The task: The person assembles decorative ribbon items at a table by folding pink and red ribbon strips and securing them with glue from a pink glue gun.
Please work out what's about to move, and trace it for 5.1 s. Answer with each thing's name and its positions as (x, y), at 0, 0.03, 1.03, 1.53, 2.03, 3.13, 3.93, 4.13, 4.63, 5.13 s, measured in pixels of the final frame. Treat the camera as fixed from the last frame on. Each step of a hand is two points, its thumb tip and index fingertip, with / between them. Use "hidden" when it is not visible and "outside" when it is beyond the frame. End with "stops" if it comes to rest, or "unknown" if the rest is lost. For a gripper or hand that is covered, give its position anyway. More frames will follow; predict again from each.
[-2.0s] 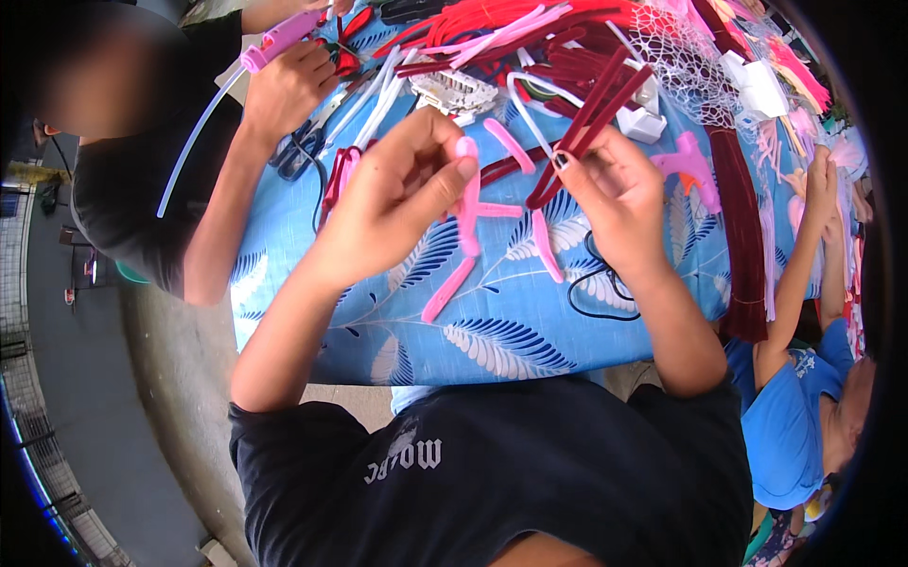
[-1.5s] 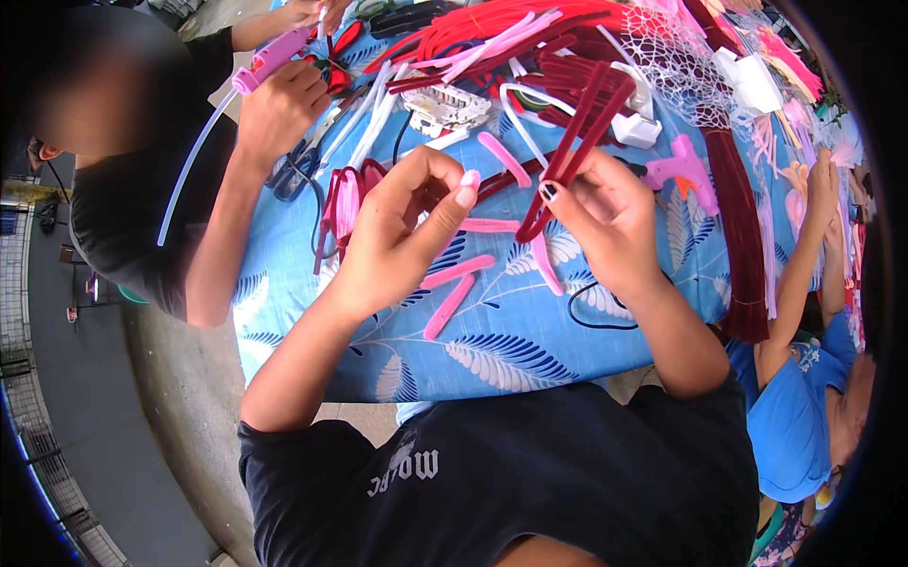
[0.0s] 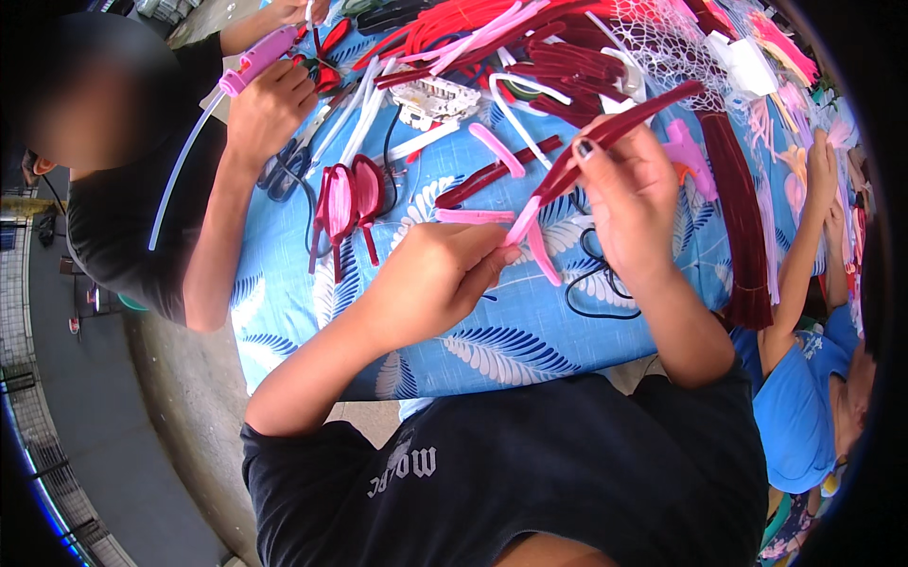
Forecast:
folded dark red pipe cleaners: (613, 130) (615, 128) (586, 149) (583, 162) (593, 157) (598, 155) (598, 145) (593, 153) (555, 141) (592, 127)
folded pink pipe cleaner: (522, 223) (522, 221) (487, 260) hidden hidden hidden (484, 267) (481, 286) (477, 279) (502, 239)
folded pink pipe cleaner: hidden hidden (449, 181) (483, 204) (493, 208) (510, 246) (503, 257) (500, 282) (492, 273) (515, 235)
left hand: (514, 260)/(497, 260) (507, 259)/(493, 258) (460, 221)/(454, 182) (496, 235)/(491, 198) (494, 250)/(495, 206) (525, 260)/(530, 233) (509, 231)/(520, 222) (513, 240)/(520, 230) (508, 240)/(512, 230) (467, 293)/(438, 276)
right hand: (585, 148)/(586, 122) (586, 146)/(587, 121) (552, 182)/(551, 155) (544, 201)/(543, 168) (558, 183)/(557, 156) (570, 180)/(565, 157) (575, 167)/(571, 142) (561, 182)/(558, 157) (538, 190)/(530, 168) (543, 188)/(534, 169)

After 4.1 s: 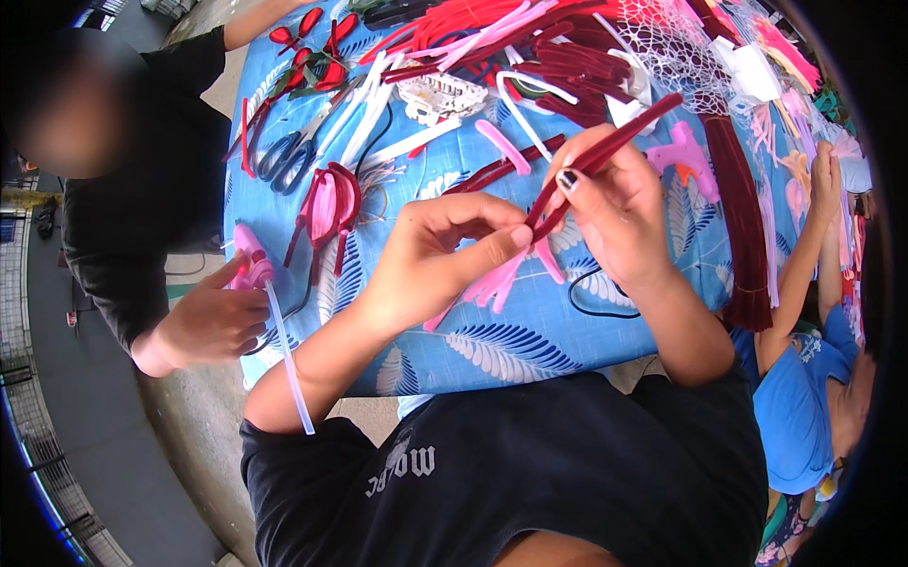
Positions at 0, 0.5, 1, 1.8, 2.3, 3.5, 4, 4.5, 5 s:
folded dark red pipe cleaners: (600, 153) (562, 140) (599, 127) (574, 138) (567, 144) (571, 151) (578, 159) (594, 151) (610, 148)
folded pink pipe cleaner: (487, 283) (482, 276) (508, 236) (494, 270) (484, 282) (491, 249) (492, 308) (484, 256) (501, 265)
folded pink pipe cleaner: (506, 279) (499, 270) (522, 233) (509, 267) (501, 278) hidden (514, 304) (515, 256) (537, 252)
folded pink pipe cleaner: (441, 312) (441, 312) (441, 312) (462, 212) (475, 216) (506, 218) (514, 224) (493, 214) (471, 226)
left hand: (520, 237)/(526, 228) (514, 237)/(517, 228) (471, 290)/(442, 273) (470, 216)/(463, 194) (489, 227)/(481, 209) (489, 221)/(500, 202) (501, 266)/(521, 243) (470, 231)/(482, 208) (502, 233)/(508, 214)
right hand: (568, 181)/(565, 156) (545, 188)/(537, 166) (550, 186)/(541, 167) (532, 208)/(520, 195) (524, 210)/(511, 195) (522, 209)/(507, 200) (533, 206)/(512, 202) (549, 183)/(529, 183) (551, 197)/(536, 190)

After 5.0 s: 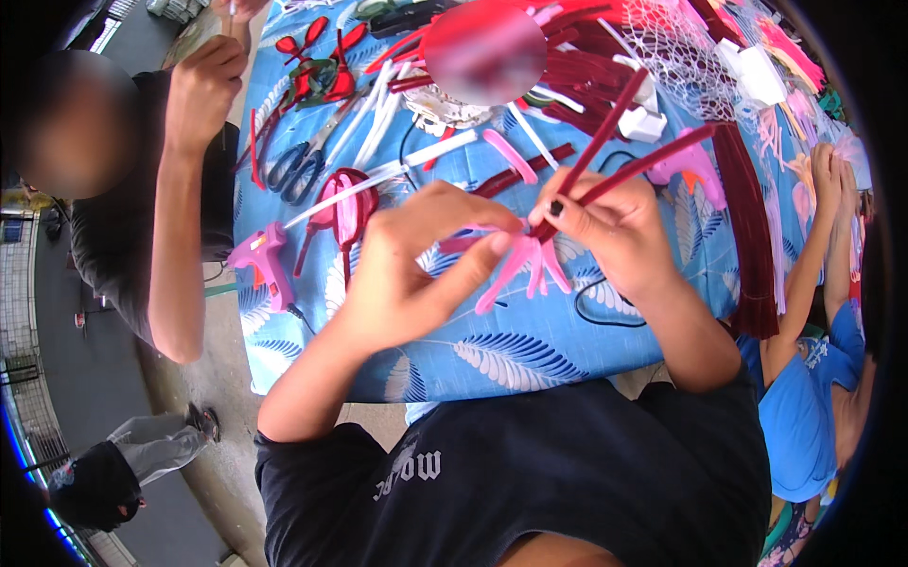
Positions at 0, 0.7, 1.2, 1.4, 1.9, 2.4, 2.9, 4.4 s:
folded dark red pipe cleaners: (607, 163) (581, 165) (514, 155) (507, 158) (494, 160) (492, 154) (584, 128) (596, 165)
left hand: (501, 249)/(508, 229) (523, 254)/(520, 246) (480, 241)/(479, 231) (485, 240)/(479, 232) (485, 246)/(480, 233) (485, 244)/(474, 237) (522, 213)/(510, 208) (526, 228)/(515, 211)
right hand: (550, 213)/(536, 205) (552, 217)/(547, 195) (501, 265)/(492, 241) (498, 268)/(487, 249) (500, 261)/(491, 248) (498, 267)/(496, 254) (518, 236)/(509, 237) (527, 244)/(518, 225)

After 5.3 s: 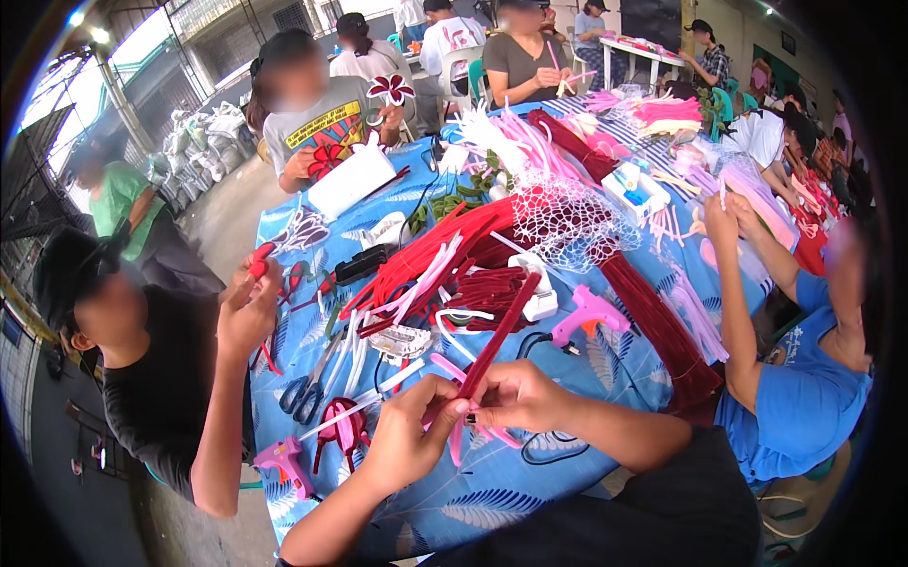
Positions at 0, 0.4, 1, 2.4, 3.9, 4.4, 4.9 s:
folded dark red pipe cleaners: (495, 342) (491, 338) (492, 334) (517, 356) (506, 353) (512, 372) (513, 355)
right hand: (476, 421)/(473, 411) (475, 424)/(469, 412) (475, 411)/(462, 402) (473, 422)/(461, 400) (476, 419)/(464, 407) (473, 423)/(463, 407) (472, 406)/(464, 393)

